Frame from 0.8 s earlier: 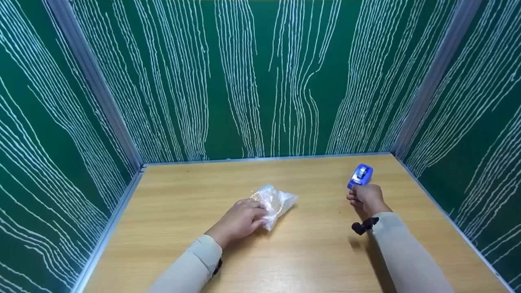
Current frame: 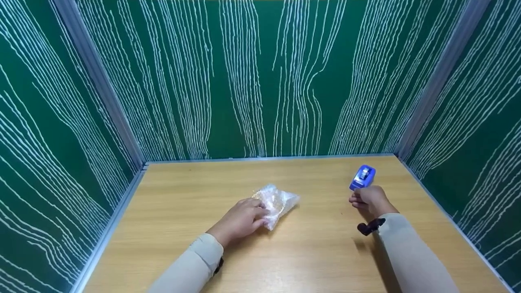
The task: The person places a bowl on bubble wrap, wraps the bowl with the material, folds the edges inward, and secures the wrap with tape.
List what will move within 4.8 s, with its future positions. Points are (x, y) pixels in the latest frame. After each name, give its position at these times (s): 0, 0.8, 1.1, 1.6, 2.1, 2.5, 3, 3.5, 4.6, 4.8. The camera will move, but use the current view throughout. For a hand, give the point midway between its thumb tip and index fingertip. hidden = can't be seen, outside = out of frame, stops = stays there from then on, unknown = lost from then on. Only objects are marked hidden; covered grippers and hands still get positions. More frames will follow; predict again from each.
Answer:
left hand: (279, 217) (279, 216) (280, 215) (278, 216) (279, 216) (279, 215) (280, 215) (280, 215) (273, 206) (259, 199)
right hand: (366, 192) (304, 193) (288, 196) (283, 201) (284, 201) (284, 203) (289, 196) (284, 198) (288, 196) (296, 195)

